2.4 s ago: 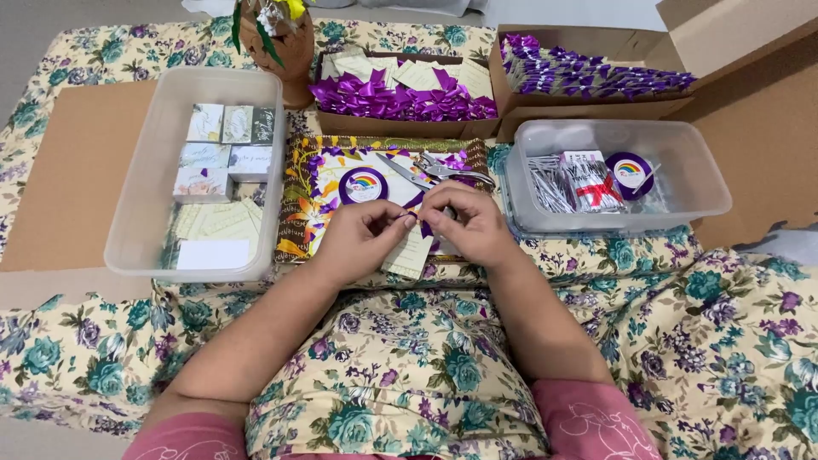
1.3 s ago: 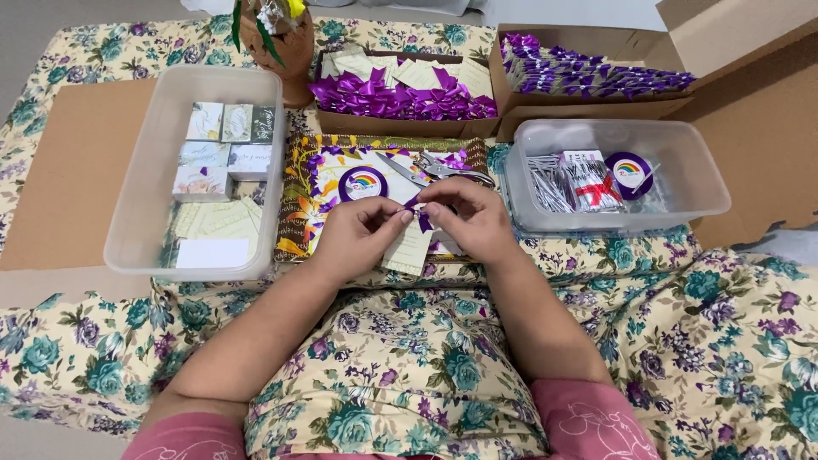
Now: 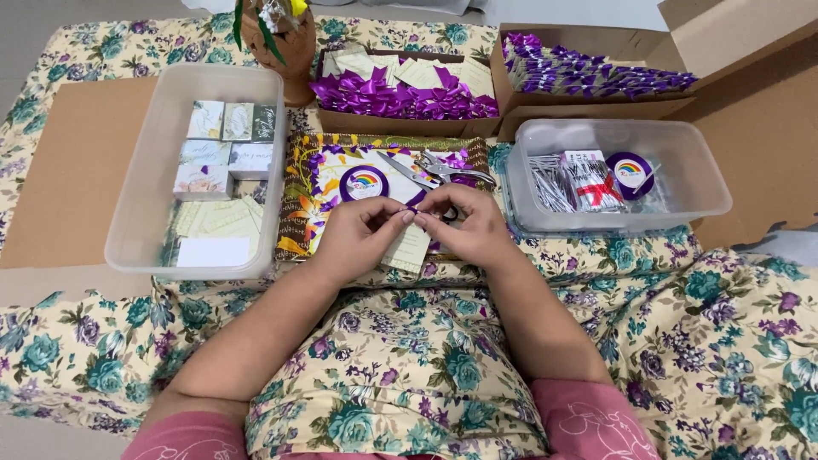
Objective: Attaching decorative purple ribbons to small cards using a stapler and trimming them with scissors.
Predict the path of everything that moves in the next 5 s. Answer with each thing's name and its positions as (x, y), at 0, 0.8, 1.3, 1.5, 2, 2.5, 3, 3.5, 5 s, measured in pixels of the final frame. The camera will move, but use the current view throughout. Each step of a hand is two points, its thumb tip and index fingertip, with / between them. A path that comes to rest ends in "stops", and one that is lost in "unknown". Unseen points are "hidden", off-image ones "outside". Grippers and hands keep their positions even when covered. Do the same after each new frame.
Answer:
cream card with purple ribbon: (408, 244) (412, 249) (412, 253) (410, 250) (409, 247) (405, 250) (410, 246) (411, 237) (642, 53)
right hand: (418, 217)/(419, 208) (429, 219)/(426, 223) (428, 211)/(429, 216) (429, 209)/(423, 214) (422, 223)/(422, 212) (418, 213)/(416, 214) (422, 211)/(418, 210) (431, 212)/(422, 211) (658, 27)/(637, 44)

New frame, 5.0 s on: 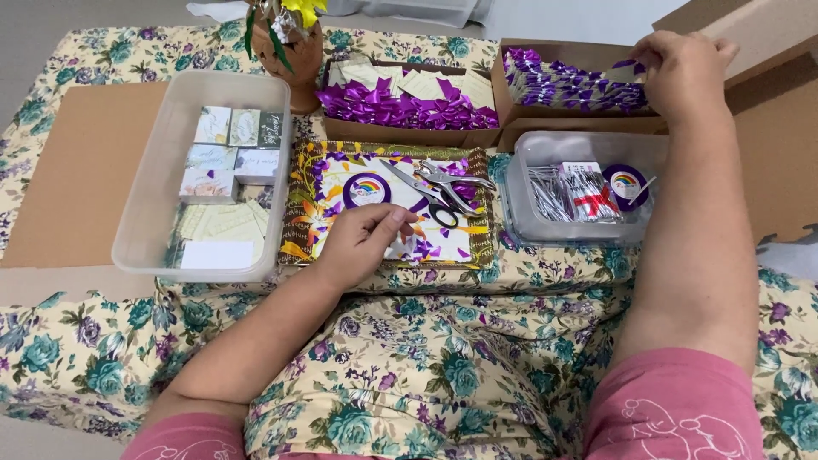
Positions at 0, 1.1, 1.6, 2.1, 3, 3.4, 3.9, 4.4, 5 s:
purple ribbon spool with rainbow label: (367, 192) (367, 192) (367, 192) (370, 192) (399, 211) stops
left hand: (401, 213)/(415, 220) (396, 210)/(412, 217) (403, 209)/(417, 216) (370, 192)/(384, 154) (410, 231)/(405, 234) (417, 235)/(418, 235) (413, 223)/(417, 223) (416, 233)/(416, 227) (410, 227)/(414, 219)
right hand: (651, 45)/(631, 60) (685, 197)/(664, 183) (666, 229)/(647, 215) (437, 213)/(435, 201) (424, 217)/(417, 215) (420, 220)/(412, 226) (422, 210)/(422, 199) (422, 210)/(423, 200) (426, 206)/(427, 200)

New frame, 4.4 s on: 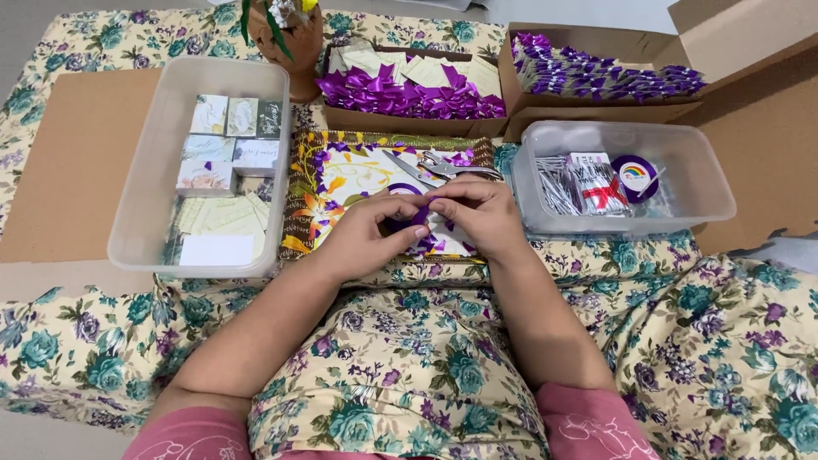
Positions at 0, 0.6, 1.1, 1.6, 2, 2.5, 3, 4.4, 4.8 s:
left hand: (423, 229)/(423, 223) (417, 222)/(421, 214) (414, 220)/(419, 219) (412, 216)/(419, 194) (408, 222)/(421, 195) (416, 223)/(416, 174) (410, 224)/(417, 177) (413, 233)/(432, 213) (413, 222)/(430, 210)
right hand: (429, 205)/(430, 194) (433, 200)/(434, 194) (435, 200)/(438, 190) (443, 193)/(448, 183) (437, 200)/(444, 180) (431, 205)/(435, 189) (442, 192)/(444, 177) stops

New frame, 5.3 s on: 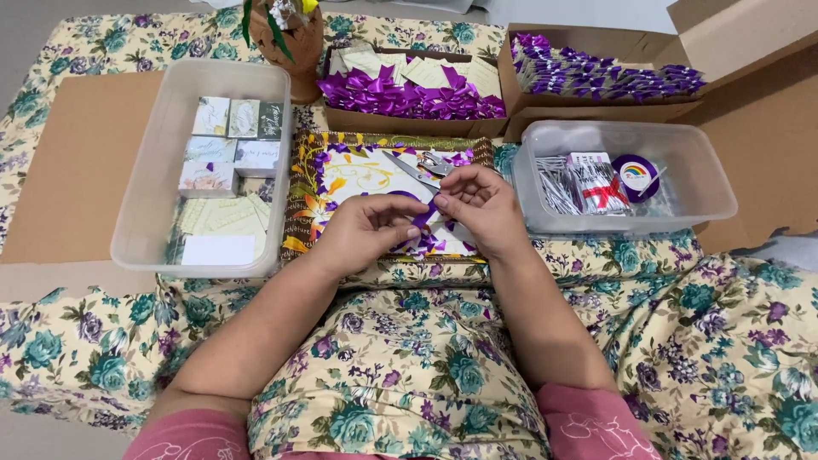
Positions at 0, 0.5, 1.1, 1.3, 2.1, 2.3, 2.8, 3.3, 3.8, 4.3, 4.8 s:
black-handled scissors: (422, 180) (422, 180) (431, 187) (432, 187) (434, 182) (444, 193) (444, 242) (445, 243) (448, 234) (460, 189) (445, 195)
short purple ribbon strip: hidden hidden hidden hidden hidden hidden hidden hidden (400, 179) (416, 190) (398, 218)
left hand: (416, 234)/(422, 208) (410, 224)/(421, 206) (391, 217)/(400, 180) (393, 219)/(402, 179) (386, 211)/(389, 167) (381, 207)/(384, 165) (396, 229)/(413, 188) (398, 235)/(414, 195) (394, 219)/(401, 177) (388, 232)/(413, 183) (391, 202)/(386, 176)
right hand: (438, 198)/(446, 179) (443, 186)/(446, 176) (451, 212)/(452, 190) (448, 207)/(450, 182) (452, 215)/(444, 181) (456, 236)/(447, 194) (455, 284)/(437, 237) (457, 284)/(438, 236) (461, 285)/(450, 239) (413, 215)/(436, 200) (414, 235)/(424, 212)

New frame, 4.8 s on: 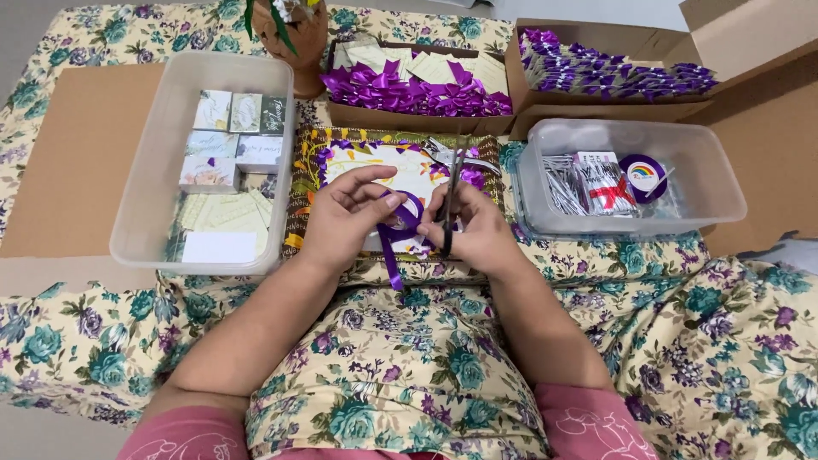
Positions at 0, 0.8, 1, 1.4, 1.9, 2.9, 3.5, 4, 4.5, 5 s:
black-handled scissors: (452, 192) (460, 186) (463, 184) (457, 188) (451, 198) (459, 191) (464, 189) (467, 186) (446, 216) (461, 198)
left hand: (397, 198)/(392, 171) (393, 192)/(391, 170) (391, 190)/(391, 169) (411, 219)/(403, 167) (416, 230)/(414, 173) (417, 226)/(424, 192) (424, 235)/(428, 214) (425, 226)/(429, 215) (419, 218)/(420, 211) (411, 210)/(413, 209)
right hand: (419, 233)/(430, 209) (418, 229)/(433, 206) (420, 220)/(437, 200) (424, 228)/(436, 206) (425, 230)/(429, 211) (426, 229)/(434, 201) (436, 228)/(440, 202) (436, 221)/(443, 196) (433, 221)/(437, 206) (441, 224)/(446, 199)

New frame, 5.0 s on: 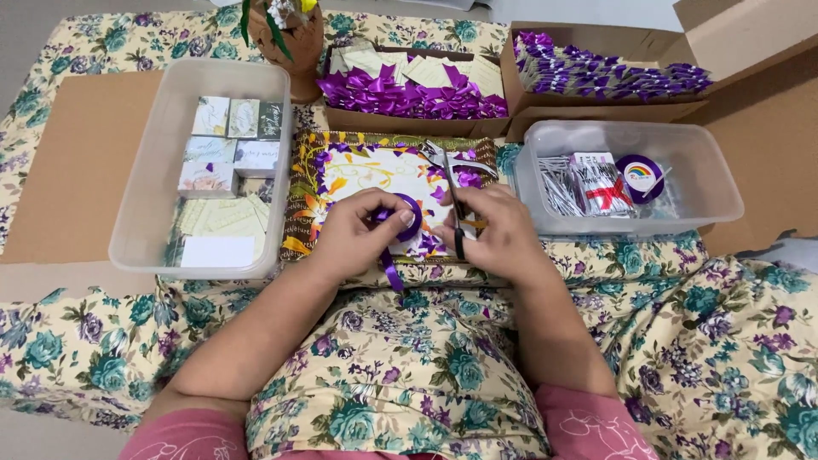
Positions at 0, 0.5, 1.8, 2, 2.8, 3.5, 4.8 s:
black-handled scissors: (455, 203) (438, 230) (437, 227) (444, 207) (421, 205) stops
short purple ribbon strip: (394, 217) (389, 222) (390, 220) (397, 211) (407, 227) (420, 216) (414, 212)
right hand: (436, 229)/(440, 204) (437, 273)/(442, 233) (443, 258)/(445, 234) (451, 245)/(453, 209) (429, 224)/(427, 204) (452, 201)/(436, 198) (417, 229)/(421, 217)

